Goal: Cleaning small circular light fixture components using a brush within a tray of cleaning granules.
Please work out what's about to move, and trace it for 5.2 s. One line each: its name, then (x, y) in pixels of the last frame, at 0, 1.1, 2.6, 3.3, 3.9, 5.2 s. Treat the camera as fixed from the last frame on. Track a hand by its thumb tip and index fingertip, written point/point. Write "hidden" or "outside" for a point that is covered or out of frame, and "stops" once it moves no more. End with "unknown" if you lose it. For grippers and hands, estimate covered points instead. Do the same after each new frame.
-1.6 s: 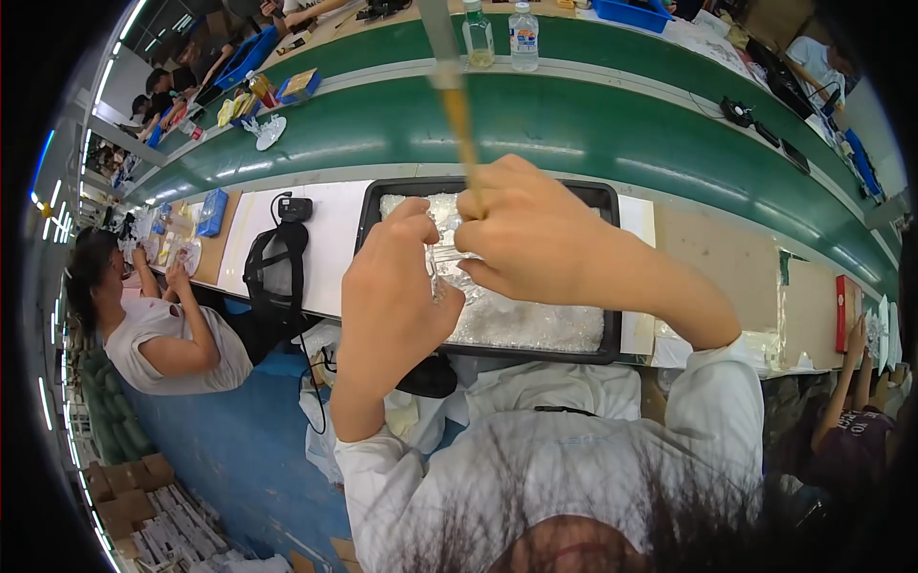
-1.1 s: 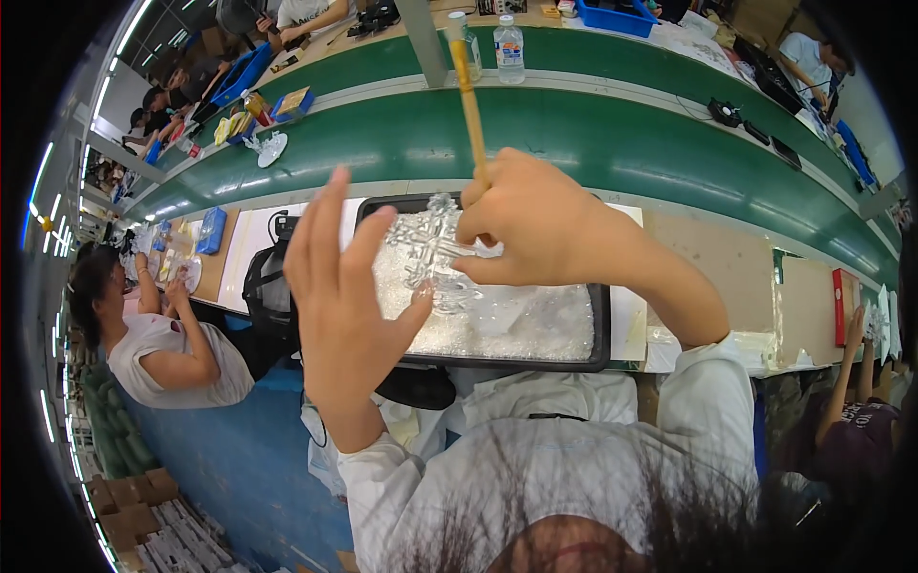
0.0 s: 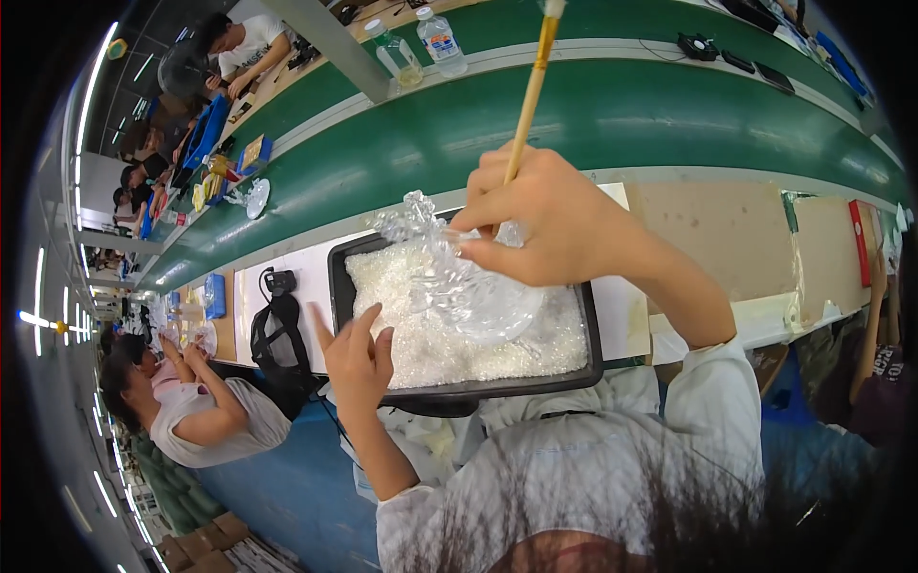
thin wooden brush: (526, 115) (502, 110) (632, 232) (539, 319) (543, 282) (643, 279)
clear cross ornament on round base: (466, 279) (473, 257) (439, 249) (441, 261) (447, 261) (536, 101)
left hand: (378, 331)/(388, 314) (407, 204)/(408, 154) (393, 213)/(386, 221) (397, 221)/(387, 242) (413, 237)/(401, 234) (493, 88)/(480, 93)
right hand: (473, 250)/(471, 237) (490, 211)/(485, 212) (716, 342)/(679, 218) (569, 343)/(562, 330) (561, 291)/(543, 281) (660, 289)/(652, 288)

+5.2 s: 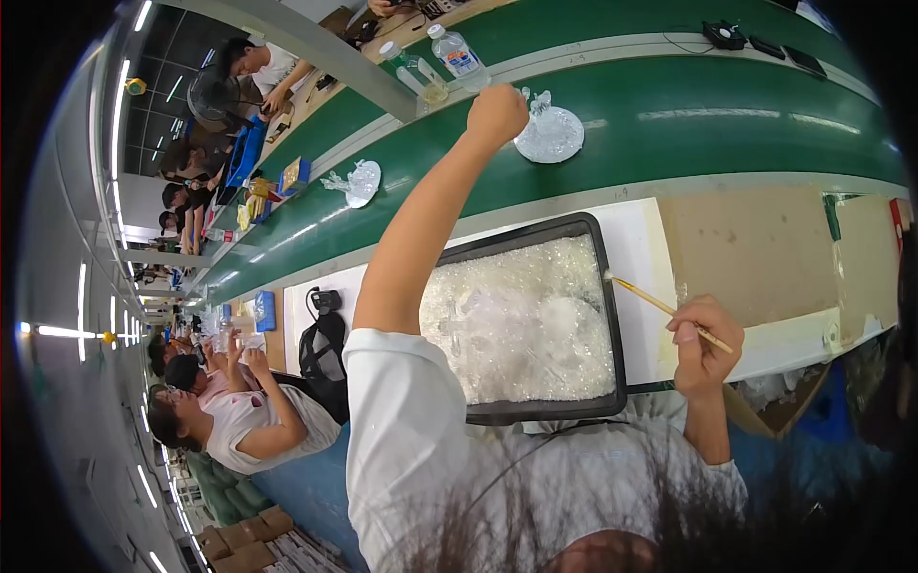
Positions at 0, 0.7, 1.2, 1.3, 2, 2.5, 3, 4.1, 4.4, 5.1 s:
thin wooden brush: (667, 309) (637, 321) (584, 394) (554, 404) (466, 384) (486, 397) (468, 375) (484, 390) (487, 395) (493, 405)
clear cross ornament on round base: (545, 129) (553, 152) stops
clear cross ornament on round base: (357, 183) (369, 178) (329, 250) (353, 274) (395, 340) (397, 344) (403, 345) (405, 343) (423, 340) (432, 333)
left hand: (517, 100)/(505, 106) (343, 165)/(337, 180) (288, 250)/(289, 239) (318, 290)/(317, 276) (397, 329)/(379, 307) (401, 328)/(393, 300) (407, 323)/(415, 292) (418, 332)/(419, 295) (434, 319)/(419, 307) (438, 337)/(434, 310)
right hand: (684, 321)/(676, 320) (653, 329)/(647, 328) (601, 398)/(593, 396) (568, 417)/(561, 411) (486, 409)/(487, 405) (490, 402)/(483, 398) (488, 395)/(476, 389) (494, 404)/(481, 398) (494, 402)/(487, 399) (495, 407)/(491, 404)

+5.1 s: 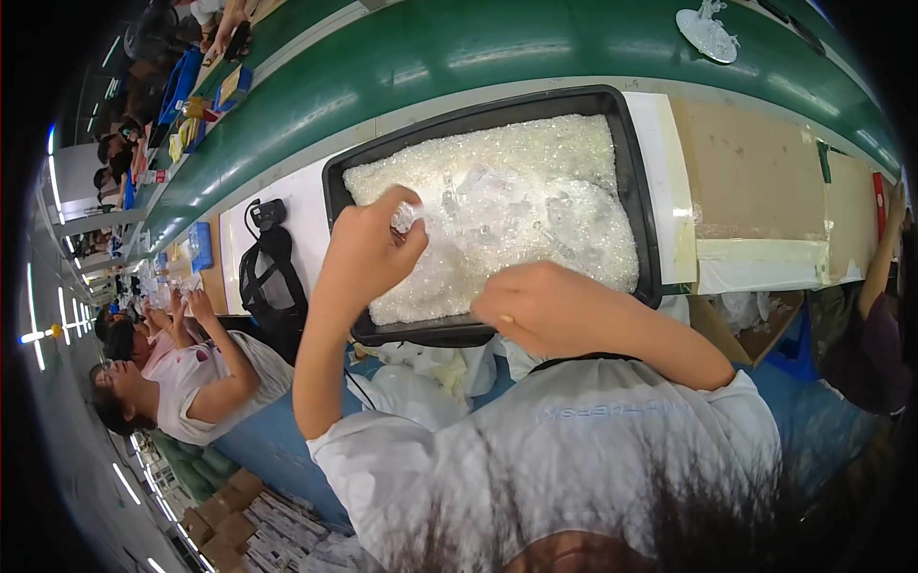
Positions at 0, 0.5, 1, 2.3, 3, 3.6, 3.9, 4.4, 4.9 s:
thin wooden brush: (499, 314) (470, 271) hidden (487, 325) (481, 301) (463, 290) (463, 305) (527, 336) (617, 324)
clear cross ornament on round base: (422, 218) (430, 230) (418, 237) (391, 236) (400, 229) (402, 228) (399, 228) (415, 215) (415, 215)
clear cross ornament on round base: (577, 219) (577, 219) (577, 219) (577, 219) (577, 219) (577, 219) (577, 219) (577, 219) (604, 209)
left hand: (421, 231)/(413, 199) (416, 245)/(414, 192) (376, 268)/(411, 238) (380, 262)/(360, 244) (384, 261)/(364, 245) (371, 241)/(371, 213) (372, 240)/(371, 214) (506, 261)/(537, 204) (553, 207)/(556, 205)
right hand: (502, 316)/(496, 312) (508, 309)/(491, 305) (504, 336)/(484, 331) (504, 332)/(486, 324) (496, 325)/(496, 320) (491, 323)/(485, 315) (489, 328)/(471, 317) (543, 356)/(535, 347) (627, 337)/(624, 335)

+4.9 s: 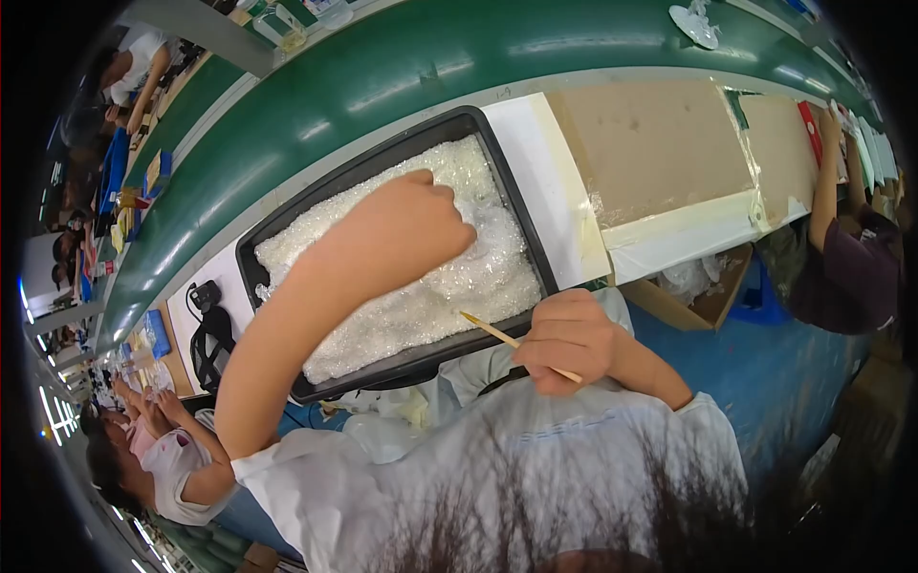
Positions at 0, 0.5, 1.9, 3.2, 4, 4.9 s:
thin wooden brush: (516, 344) (538, 321) (532, 327) (537, 312) (536, 313) (561, 290)
clear cross ornament on round base: (485, 232) (445, 221) (426, 216) (408, 222) (408, 238) (403, 238)
left hand: (432, 245)/(433, 243) (418, 210)/(412, 214) (395, 292)/(399, 264) (390, 292)/(390, 268) (390, 299)/(391, 277) (369, 292)/(372, 283)
right hand: (531, 353)/(525, 353) (557, 322)/(548, 324) (548, 331)/(541, 334) (554, 315)/(546, 319) (556, 315)/(544, 319) (579, 296)/(568, 294)

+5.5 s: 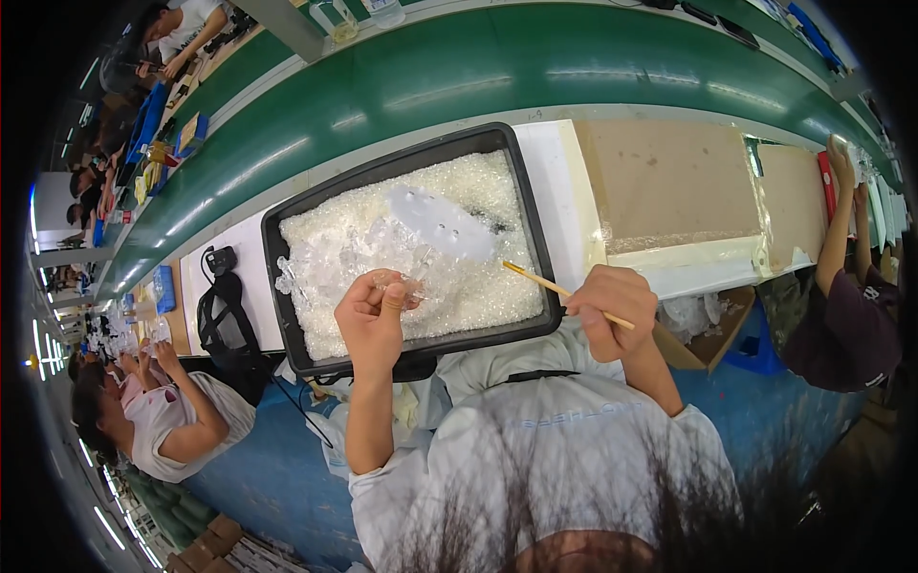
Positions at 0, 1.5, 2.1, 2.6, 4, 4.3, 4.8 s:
thin wooden brush: (567, 295) (558, 254) (539, 266) (576, 235) (503, 235) (518, 200) (546, 138)
clear cross ornament on round base: (435, 236) (415, 263) (414, 261) (415, 260) (430, 256) (427, 253) (439, 237)
left hand: (396, 280)/(395, 275) (351, 293)/(373, 306) (349, 295)/(377, 291) (348, 290)/(371, 305) (366, 264)/(378, 225) (365, 262)/(376, 220) (378, 274)/(390, 276)
right hand: (585, 303)/(574, 300) (589, 265)/(578, 257) (567, 293)/(559, 285) (546, 311)/(550, 292) (546, 261)/(562, 242) (545, 250)/(566, 232) (585, 191)/(596, 181)

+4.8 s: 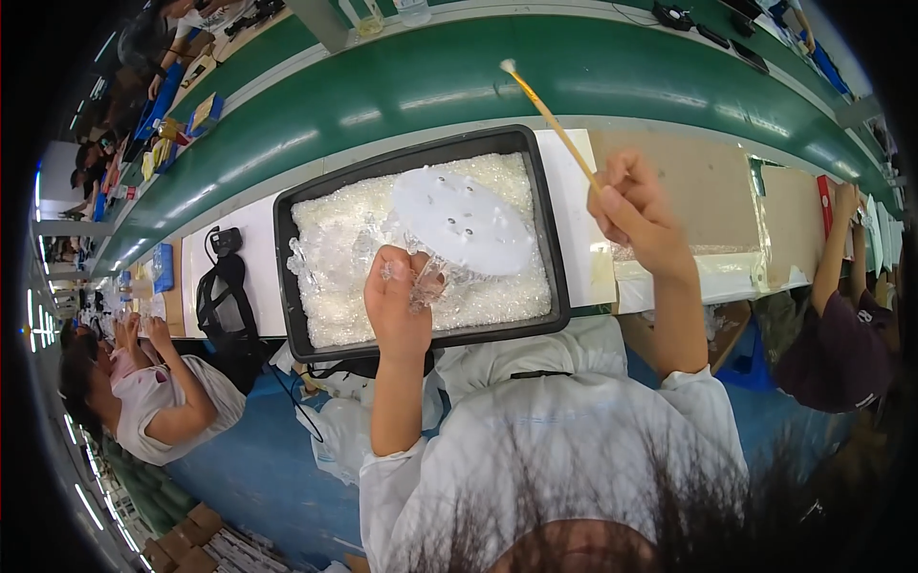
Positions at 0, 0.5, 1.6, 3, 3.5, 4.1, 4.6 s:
thin wooden brush: (567, 140) (659, 124) (525, 211) hidden (481, 241) (500, 217) hidden
clear cross ornament on round base: (455, 229) (446, 220) (453, 208) (473, 206) (477, 210) (483, 224) (472, 235)
left hand: (391, 261)/(402, 265) (468, 280)/(428, 264) (467, 263)/(459, 280) (477, 263)/(467, 287) (482, 269)/(456, 296) (478, 275)/(443, 311) (471, 289)/(432, 318)
right hand: (600, 193)/(611, 184) (639, 213)/(638, 183) (569, 262)/(579, 289) (587, 246)/(608, 280) (585, 222)/(622, 249) (573, 179)/(622, 195) (552, 144)/(600, 164)

